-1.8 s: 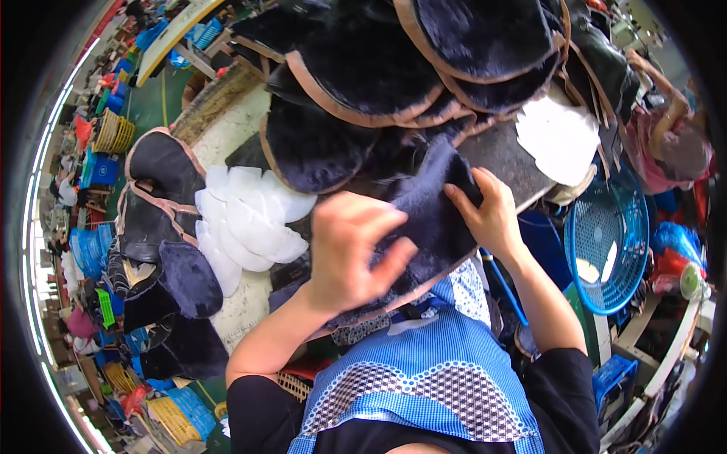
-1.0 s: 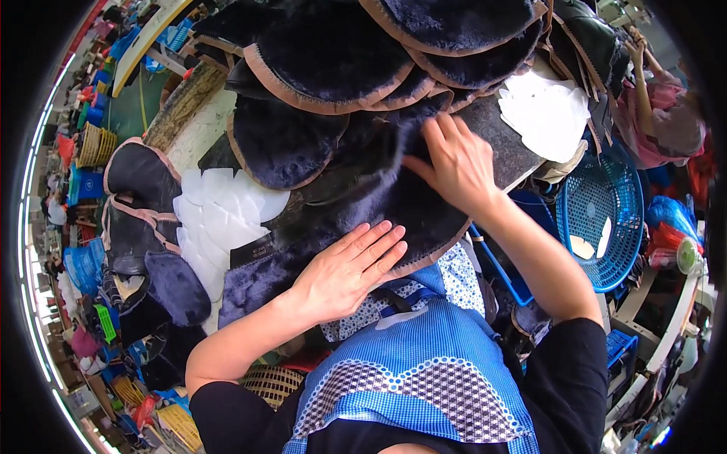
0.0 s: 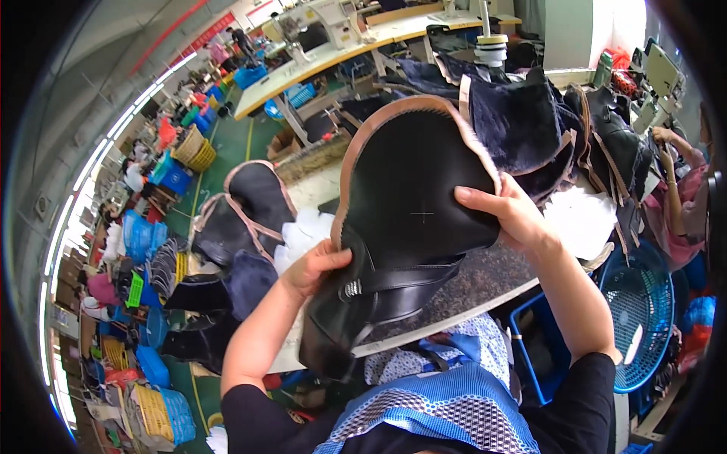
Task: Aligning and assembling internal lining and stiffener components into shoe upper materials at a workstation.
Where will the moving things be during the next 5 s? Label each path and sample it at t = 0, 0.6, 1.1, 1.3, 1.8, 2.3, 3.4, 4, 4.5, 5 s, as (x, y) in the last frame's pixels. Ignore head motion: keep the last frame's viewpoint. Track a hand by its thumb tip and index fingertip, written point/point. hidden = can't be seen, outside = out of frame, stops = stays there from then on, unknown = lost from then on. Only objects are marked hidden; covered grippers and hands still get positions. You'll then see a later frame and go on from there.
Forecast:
black shoe upper with navy fur lining: (400, 227) (398, 199) (405, 205) (413, 215) (425, 138) (481, 92) (502, 108) stops
unlined black shoe upper with tan trim: (244, 216) (244, 216) (244, 216) (244, 216) (244, 216) (244, 216) (235, 156) (399, 275) (403, 272) (396, 275)
left hand: (350, 255)/(369, 238) (320, 178)/(304, 124) (351, 156)/(342, 157) (369, 174)/(363, 168) (415, 217)/(415, 184) (404, 82)/(400, 56) (272, 186)/(269, 170) (447, 305)/(446, 295) (416, 311)/(416, 301) (390, 332)/(388, 316)
right hand: (461, 198)/(453, 176) (409, 192)/(405, 175) (431, 171)/(464, 181) (423, 197)/(452, 182) (465, 20)/(472, 21) (552, 97)/(537, 78) (551, 201)/(511, 206) (465, 219)/(461, 213) (484, 211)/(483, 196) (403, 288)/(382, 270)

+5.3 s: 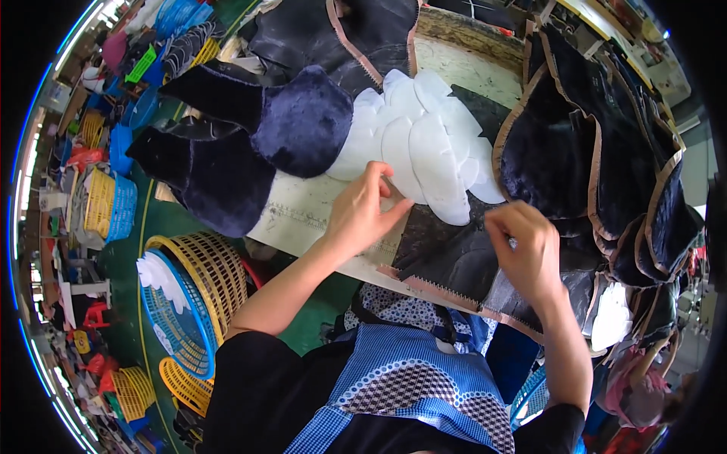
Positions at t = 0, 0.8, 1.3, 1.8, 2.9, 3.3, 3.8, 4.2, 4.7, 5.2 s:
unlined black shoe upper with tan trim: (494, 278) (494, 278) (494, 278) (494, 278) (494, 278) (494, 278) (551, 280) (549, 285) (549, 261) (533, 300)
white notched heel stiffener: (437, 170) (455, 172) (447, 149) (534, 38) (485, 282) (484, 284) (498, 270) (493, 274) (487, 289) (481, 304)
left hand: (408, 202)/(392, 173) (450, 192)/(441, 168) (450, 192)/(439, 170) (443, 197)/(431, 187) (467, 264)/(448, 269) (450, 285)/(466, 259) (489, 277)/(497, 255) (478, 276)/(499, 273) (529, 234)/(518, 231) (457, 321)/(472, 308)
right hand: (491, 229)/(491, 219) (465, 184)/(459, 158) (462, 183)/(466, 176) (590, 57)/(580, 62) (520, 286)/(516, 298) (519, 301)/(530, 292) (489, 295)/(513, 268) (492, 292)/(507, 270) (559, 261)/(558, 243) (520, 315)/(483, 299)

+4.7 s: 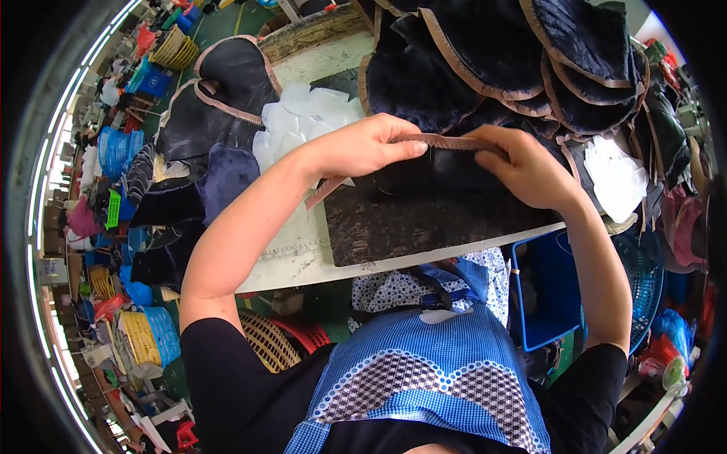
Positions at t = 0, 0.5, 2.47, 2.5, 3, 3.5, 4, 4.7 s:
unlined black shoe upper with tan trim: (454, 165) (484, 216) (486, 207) (484, 202) (469, 170) (471, 186) (489, 175) (489, 175)
white notched heel stiffener: (434, 231) (438, 247) (442, 231) (453, 230) (419, 175) (428, 208) hidden hidden
white half-moon toe stiffener: hidden hidden hidden hidden hidden (615, 191) (608, 181) (602, 177)
left hand: (426, 155)/(423, 161) (420, 276)/(424, 256) (430, 260)/(431, 243) (429, 249)/(431, 235) (408, 204)/(406, 198) (457, 231)/(475, 202) (577, 236)/(588, 199) (568, 222)/(591, 198)
right hand: (481, 158)/(469, 143) (483, 235)/(442, 241) (460, 254)/(457, 235) (461, 245)/(460, 231) (429, 211)/(435, 204) (614, 204)/(619, 196) (600, 202)/(602, 195) (595, 195)/(604, 192)

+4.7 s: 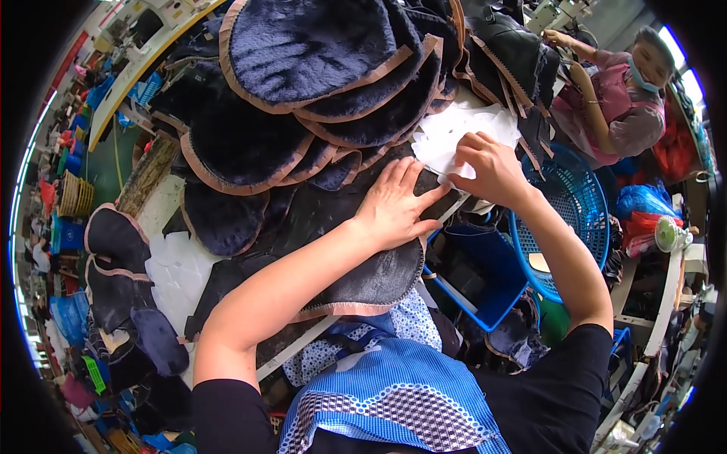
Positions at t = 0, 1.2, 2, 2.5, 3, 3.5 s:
unlined black shoe upper with tan trim: (318, 238) (318, 238) (318, 238) (303, 242) (306, 244) (311, 238)
white half-moon toe stiffener: (457, 153) (457, 151) (469, 165) (380, 238) (399, 234) (403, 236)
left hand: (438, 223)/(451, 185) (440, 223)/(455, 186) (424, 204)/(428, 206) (358, 271)/(360, 278) (377, 266)/(365, 274) (384, 263)/(363, 272)
right hand: (457, 177)/(466, 167) (460, 180)/(461, 172) (520, 155)/(504, 150) (423, 226)/(440, 225) (418, 249)/(421, 262) (417, 247)/(423, 263)

